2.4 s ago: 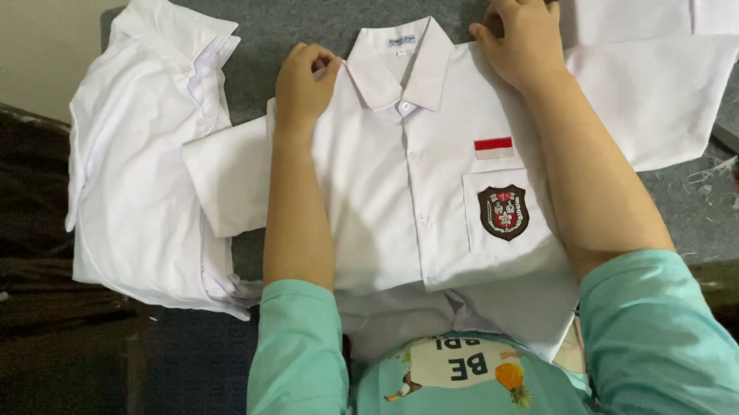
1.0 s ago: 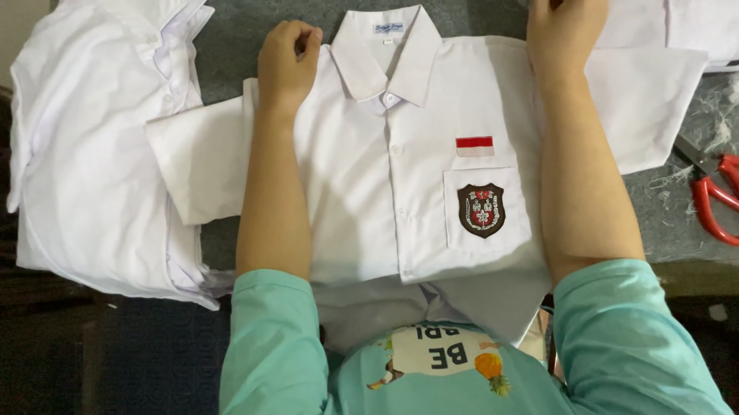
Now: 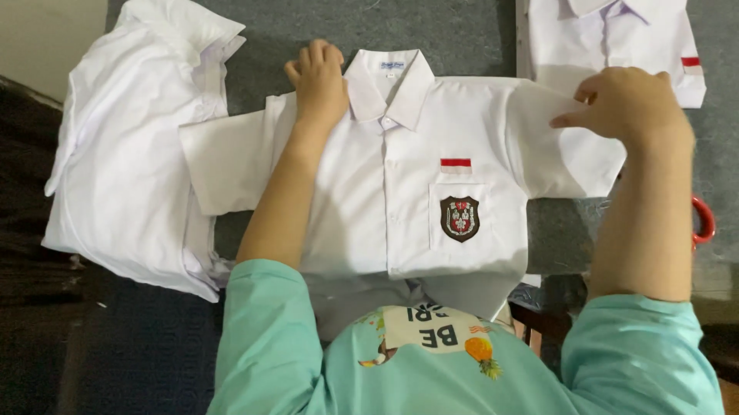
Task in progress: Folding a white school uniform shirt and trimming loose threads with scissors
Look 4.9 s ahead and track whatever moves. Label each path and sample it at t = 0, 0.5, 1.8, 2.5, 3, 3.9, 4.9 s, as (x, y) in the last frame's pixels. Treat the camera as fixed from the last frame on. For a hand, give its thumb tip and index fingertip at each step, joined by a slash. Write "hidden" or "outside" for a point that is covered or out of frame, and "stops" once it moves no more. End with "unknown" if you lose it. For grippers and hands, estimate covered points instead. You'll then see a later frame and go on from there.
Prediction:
white school uniform shirt with badge: (393, 219) (392, 217) (387, 215) (395, 223) (381, 223) (385, 207) (390, 202)
left hand: (337, 80)/(341, 64) (472, 129)/(478, 88) (538, 208)/(535, 165) (224, 137)/(177, 133) (177, 136)/(168, 134) (169, 157)/(176, 169) (169, 138)/(154, 137)
right hand: (550, 122)/(582, 112) (606, 129)/(636, 132) (600, 187)/(613, 190) (517, 148)/(520, 141) (356, 178)/(351, 155) (304, 132)/(297, 137) (322, 102)/(321, 69)

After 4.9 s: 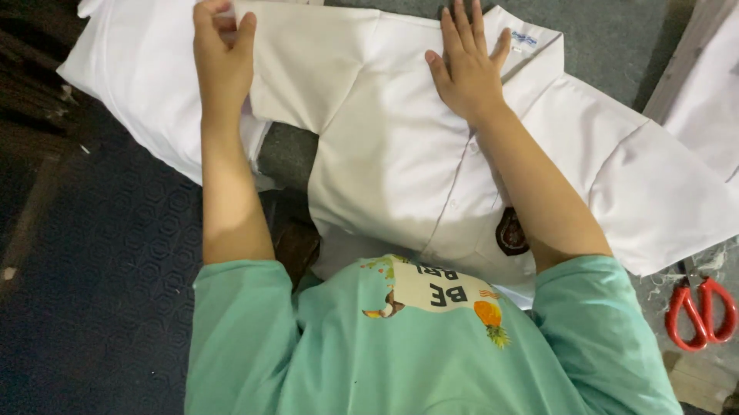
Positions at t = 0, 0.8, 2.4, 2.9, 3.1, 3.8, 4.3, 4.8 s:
white school uniform shirt with badge: (453, 190) (456, 197) hidden (589, 5) (514, 85) (509, 116) (486, 130) (487, 130)
left hand: (248, 18)/(231, 8) (386, 80)/(368, 41) unknown
right hand: (430, 50)/(445, 10) (614, 227)/(618, 219) unknown

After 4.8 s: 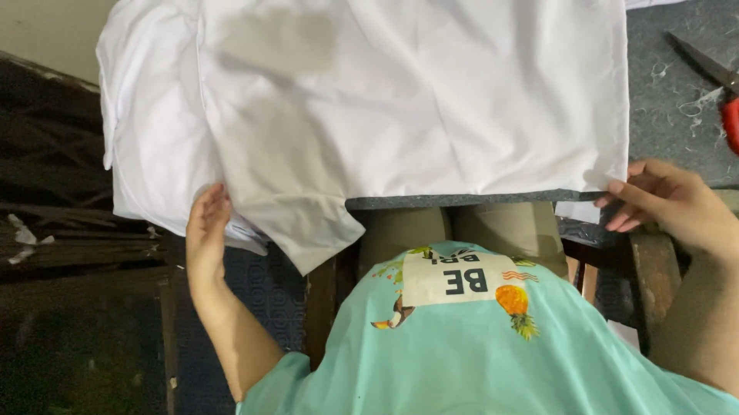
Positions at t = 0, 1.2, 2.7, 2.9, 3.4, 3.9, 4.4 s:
white school uniform shirt with badge: (416, 75) (413, 96) (420, 83) (409, 96) (412, 102) (416, 89) (398, 90)
left hand: (224, 210)/(218, 188) outside outside outside outside outside (553, 117)/(546, 56)
right hand: (616, 185)/(613, 186) outside outside outside outside outside (581, 11)/(582, 11)

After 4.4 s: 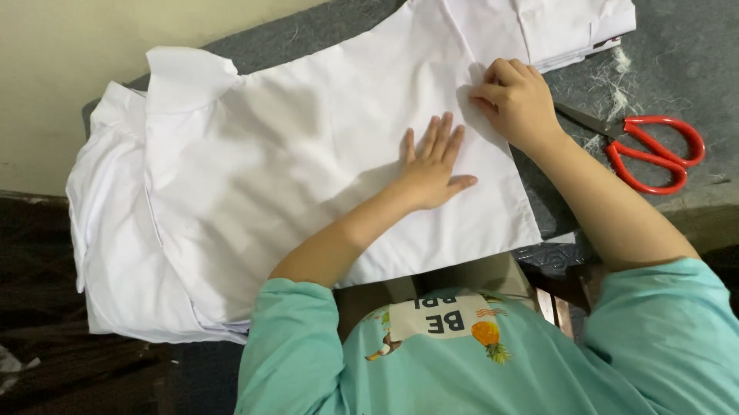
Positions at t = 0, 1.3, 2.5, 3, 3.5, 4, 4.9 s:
white school uniform shirt with badge: (335, 179) (326, 181) (320, 178) (328, 164) (323, 183) (331, 174) (331, 193)
left hand: (477, 177)/(459, 127) (455, 194)/(455, 171) (243, 239)/(241, 234) (182, 272)/(169, 271) (169, 280)/(174, 287) (182, 276)/(187, 308) (248, 331)/(254, 328)
right hand: (473, 92)/(474, 92) (522, 86)/(523, 87) (508, 208)/(509, 196) (587, 179)/(572, 173) (518, 201)/(522, 201) (626, 165)/(614, 169) (546, 237)/(570, 240)

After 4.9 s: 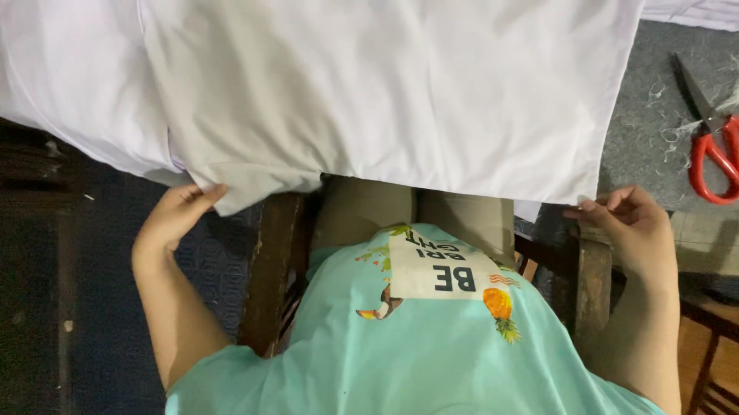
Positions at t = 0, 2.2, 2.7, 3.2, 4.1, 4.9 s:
white school uniform shirt with badge: (387, 63) (416, 39) (421, 73) (425, 79) (415, 78) (410, 81)
left hand: (224, 189)/(228, 189) (141, 46)/(135, 69) (171, 104)/(177, 106) (170, 108)/(176, 114) (165, 103)/(168, 116) (168, 111)/(169, 125)
right hand: (587, 204)/(614, 214) (645, 112)/(660, 145) (628, 148)/(627, 159) (624, 155)/(626, 161) (622, 148)/(628, 156) (613, 148)/(616, 167)

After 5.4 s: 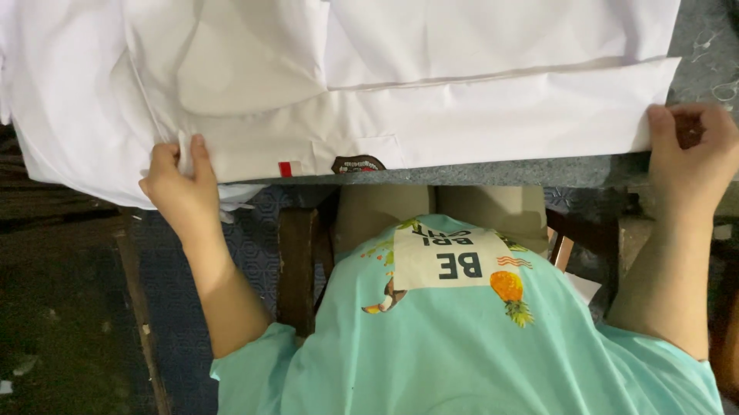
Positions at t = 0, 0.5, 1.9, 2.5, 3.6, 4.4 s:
white school uniform shirt with badge: (410, 63) (414, 44) (414, 44) (414, 44) (411, 28) (395, 37)
left hand: (196, 140)/(185, 153) (446, 164)/(433, 109) (539, 170)/(549, 110) (537, 173)/(550, 121) (273, 44)/(244, 26) (273, 47)/(245, 30)
right hand: (661, 107)/(672, 114) (447, 99)/(438, 78) (625, 142)/(625, 128) (730, 113)/outside (348, 95)/(351, 85) (340, 84)/(348, 90)

